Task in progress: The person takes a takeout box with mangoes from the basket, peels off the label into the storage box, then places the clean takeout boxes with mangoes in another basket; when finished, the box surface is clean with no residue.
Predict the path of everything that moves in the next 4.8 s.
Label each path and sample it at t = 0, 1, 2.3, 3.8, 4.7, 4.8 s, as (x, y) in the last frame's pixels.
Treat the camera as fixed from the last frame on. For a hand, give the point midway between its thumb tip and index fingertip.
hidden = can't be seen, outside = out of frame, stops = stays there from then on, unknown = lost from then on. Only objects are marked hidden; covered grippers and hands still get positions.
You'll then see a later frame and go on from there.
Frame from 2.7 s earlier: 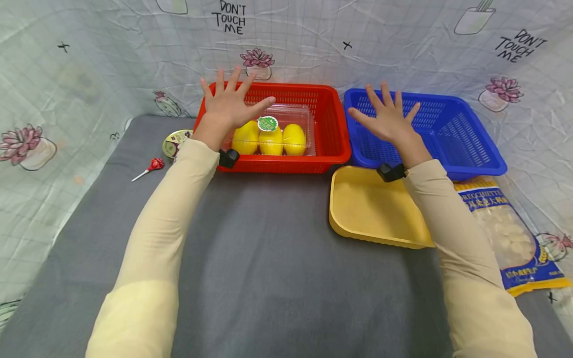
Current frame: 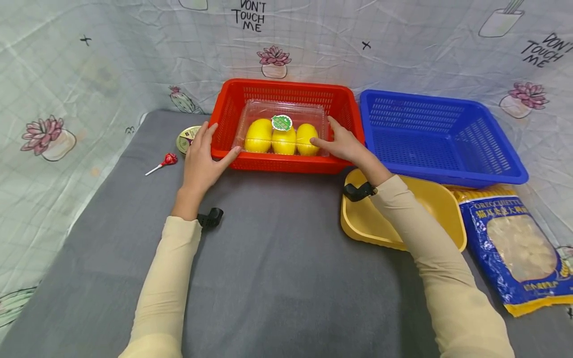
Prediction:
clear takeout box with three mangoes: (282, 129) (281, 130) (283, 125) (274, 109) (276, 102) (277, 101)
round green and white label: (282, 122) (280, 123) (282, 116) (274, 98) (276, 90) (278, 90)
right hand: (319, 126) (319, 129) (321, 124) (320, 109) (333, 106) (335, 108)

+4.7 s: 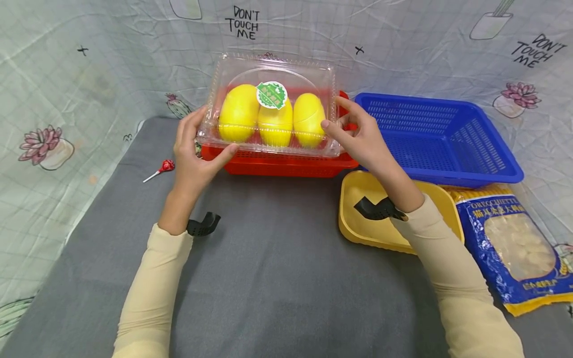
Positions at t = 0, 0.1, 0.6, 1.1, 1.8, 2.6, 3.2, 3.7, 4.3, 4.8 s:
clear takeout box with three mangoes: (271, 106) (272, 106) (273, 117) (277, 136) (274, 166) (273, 195) (281, 212) (280, 216) (272, 213) (269, 214)
round green and white label: (271, 94) (273, 95) (275, 105) (279, 124) (276, 157) (275, 185) (280, 202) (280, 206) (271, 205) (268, 204)
left hand: (220, 124) (220, 124) (216, 136) (217, 157) (213, 188) (209, 217) (219, 236) (219, 240) (214, 237) (211, 236)
right hand: (328, 110) (329, 111) (336, 124) (340, 145) (337, 179) (332, 208) (335, 218) (331, 220) (319, 219) (315, 218)

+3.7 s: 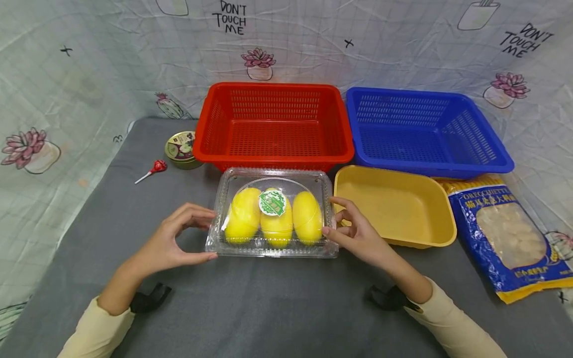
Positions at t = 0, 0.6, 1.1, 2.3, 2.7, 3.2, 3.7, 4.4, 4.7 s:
left hand: (211, 239) (206, 237) (204, 236) (215, 185) (226, 189) stops
right hand: (324, 216) (313, 215) (309, 214) (289, 210) (276, 210) (272, 201) (270, 197) stops

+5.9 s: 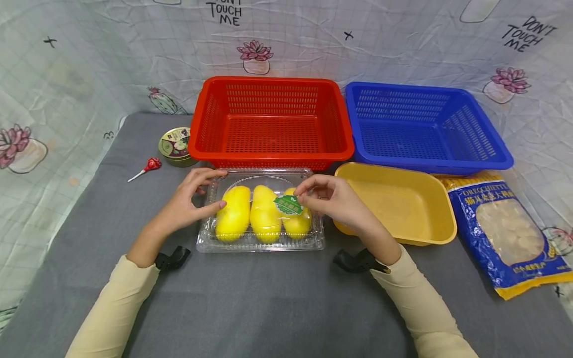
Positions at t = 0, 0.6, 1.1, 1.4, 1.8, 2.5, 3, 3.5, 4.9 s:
round green and white label: (287, 205) (325, 201) (350, 199) (361, 201) (369, 210) stops
right hand: (297, 198) (334, 193) (361, 192) (371, 195) (378, 203) (383, 201) (392, 196) (412, 185) (442, 163)

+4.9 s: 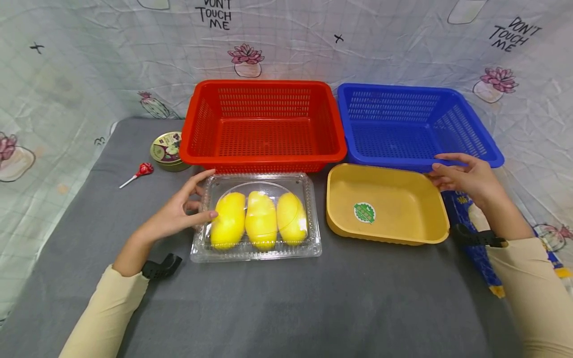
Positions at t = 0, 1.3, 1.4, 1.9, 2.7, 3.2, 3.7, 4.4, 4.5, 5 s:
clear takeout box with three mangoes: (258, 217) (270, 211) (272, 206) (287, 188) (323, 151) (347, 136) (360, 117) (386, 106) (388, 105) (398, 96)
left hand: (212, 193) (213, 187) (214, 183) (226, 168) (258, 134) (278, 123) (287, 113) (314, 104) (318, 102) (338, 89)

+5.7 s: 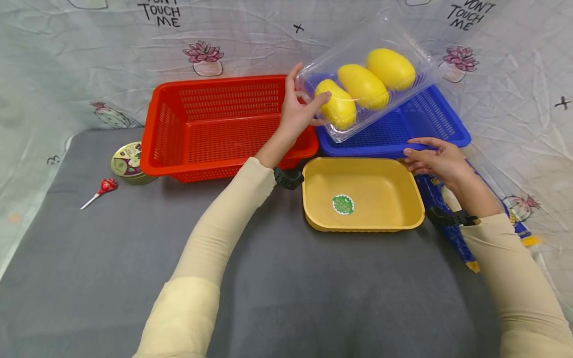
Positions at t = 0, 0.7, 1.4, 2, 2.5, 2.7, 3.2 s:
clear takeout box with three mangoes: (369, 79) (374, 93) (378, 110) (378, 117) (378, 117) (380, 118) (382, 120)
left hand: (314, 77) (332, 79) (346, 88) (347, 98) (348, 105) (351, 109) (350, 114)

